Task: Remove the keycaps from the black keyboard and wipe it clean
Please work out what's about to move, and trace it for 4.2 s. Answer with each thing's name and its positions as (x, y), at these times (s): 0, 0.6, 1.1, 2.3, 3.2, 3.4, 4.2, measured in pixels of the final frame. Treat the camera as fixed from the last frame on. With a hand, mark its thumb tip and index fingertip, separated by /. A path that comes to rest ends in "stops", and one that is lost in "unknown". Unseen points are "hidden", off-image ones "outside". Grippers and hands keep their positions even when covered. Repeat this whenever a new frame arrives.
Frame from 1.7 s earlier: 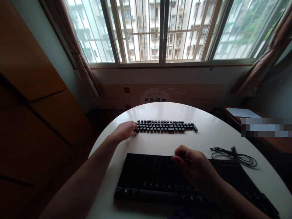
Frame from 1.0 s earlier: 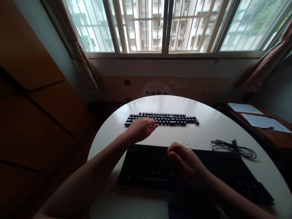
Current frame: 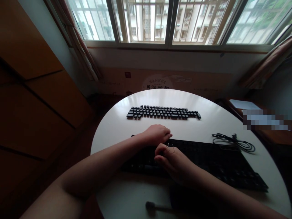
wire keycap puller: (163, 155) (173, 150) (186, 133) (186, 135) (186, 136) (183, 137) (170, 151)
black keycap: hidden (153, 152) (177, 137) (143, 117) stops
left hand: (172, 136)/(165, 139) (172, 136)/(165, 140) (174, 136)/(175, 134) (144, 119)/(147, 119) (142, 114)/(143, 112) (150, 110)/(148, 111) (173, 138)/(166, 139)
right hand: (155, 157)/(158, 160) (166, 151)/(166, 155) (179, 135)/(180, 138) (180, 135)/(182, 139) (179, 138)/(181, 140) (178, 139)/(179, 142) (162, 154)/(165, 158)

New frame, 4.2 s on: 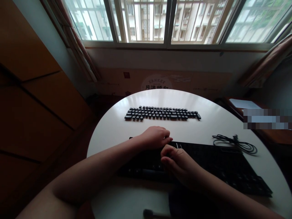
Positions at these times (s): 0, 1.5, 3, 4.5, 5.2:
wire keycap puller: (169, 155) (184, 138) (183, 141) (179, 145) (173, 157)
black keycap: hidden (173, 136) (146, 119) hidden (145, 118)
left hand: (172, 140)/(165, 142) (173, 140)/(174, 138) (144, 121)/(149, 118) (164, 126)/(160, 127) (170, 137)/(163, 139)
right hand: (160, 158)/(163, 162) (176, 140)/(177, 142) (176, 141)/(178, 143) (172, 147)/(173, 153) (164, 161)/(169, 164)

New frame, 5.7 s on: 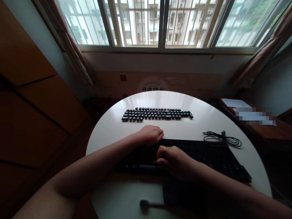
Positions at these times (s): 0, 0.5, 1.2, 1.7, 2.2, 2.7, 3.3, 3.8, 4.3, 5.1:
wire keycap puller: (162, 155) (166, 156) (192, 128) (187, 135) (190, 131) (188, 134) (187, 135) (187, 135) (186, 137) (174, 151)
black keycap: hidden hidden (178, 131) (174, 134) (157, 120) (144, 119) stops
left hand: (164, 135)/(159, 139) (166, 133)/(161, 136) (176, 127)/(176, 127) (174, 140)/(178, 136) (155, 123)/(159, 125) (144, 122)/(147, 122) (144, 121)/(147, 121) (143, 121)/(145, 120) (148, 113)/(146, 113) (174, 137)/(167, 141)
right hand: (155, 162)/(160, 163) (158, 163)/(161, 162) (188, 128)/(188, 132) (182, 135)/(183, 139) (185, 132)/(186, 135) (184, 134)/(185, 138) (183, 136)/(185, 141) (182, 136)/(185, 141) (182, 138)/(184, 143) (166, 152)/(169, 158)

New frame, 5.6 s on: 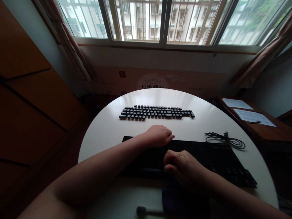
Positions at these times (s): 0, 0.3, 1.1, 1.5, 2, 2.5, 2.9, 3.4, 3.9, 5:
wire keycap puller: (172, 161) (172, 161) (190, 133) (188, 135) (188, 136) (193, 132) (192, 134) (191, 135) (190, 137) (177, 150)
black keycap: hidden hidden (176, 134) (173, 134) (172, 129) (149, 111) (148, 116) stops
left hand: (175, 137)/(166, 141) (174, 137)/(166, 141) (176, 135)/(176, 131) (172, 137)/(176, 134) (170, 134)/(177, 133) (150, 110)/(153, 109) (149, 118)/(152, 118) (146, 120)/(150, 118) (147, 119)/(147, 117) (174, 138)/(166, 140)
right hand: (163, 166)/(167, 168) (163, 167)/(166, 168) (186, 133)/(184, 136) (182, 136)/(182, 139) (182, 139)/(182, 141) (188, 132)/(188, 136) (186, 134)/(187, 137) (186, 137)/(187, 141) (185, 138)/(187, 142) (171, 152)/(174, 158)

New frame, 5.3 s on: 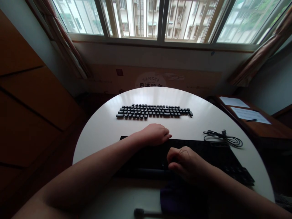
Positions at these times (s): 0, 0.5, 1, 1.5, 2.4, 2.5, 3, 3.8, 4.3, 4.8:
wire keycap puller: (174, 157) (177, 163) (180, 159) (193, 141) (197, 136) (193, 137) (190, 141) stops
black keycap: hidden hidden (166, 162) (176, 141) (158, 122) (153, 121) (152, 123) (148, 115) stops
left hand: (172, 137)/(164, 140) (171, 136)/(163, 140) (171, 137)/(163, 140) (176, 133)/(173, 131) (161, 127)/(167, 125) (155, 125)/(159, 124) (151, 125)/(153, 124) (148, 118)/(148, 116) stops
right hand: (166, 167)/(170, 167) (169, 163)/(173, 170) (176, 155)/(180, 167) (188, 136)/(190, 147) (192, 131)/(193, 141) (189, 132)/(191, 143) (186, 135)/(189, 146) stops

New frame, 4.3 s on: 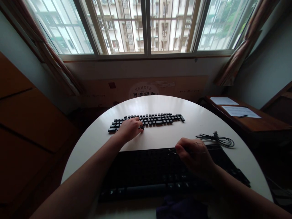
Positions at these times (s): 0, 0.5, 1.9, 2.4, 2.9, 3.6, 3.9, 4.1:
wire keycap puller: (182, 151) (181, 152) (173, 164) (171, 166) (183, 163) (180, 154) (186, 147) (188, 136)
black keycap: hidden hidden hidden hidden (166, 169) (167, 143) (162, 134) (156, 131)
left hand: (142, 130)/(141, 128) (142, 129)/(142, 127) (168, 147)/(160, 150) (169, 147)/(160, 150) (169, 147)/(160, 150) (168, 143)/(166, 148) (161, 135)/(161, 141) (155, 131)/(155, 138)
right hand: (176, 147)/(179, 157) (176, 147)/(179, 157) (164, 165)/(176, 174) (163, 168)/(174, 178) (175, 154)/(181, 169) (174, 152)/(176, 159) (180, 145)/(180, 151) (179, 137)/(175, 140)

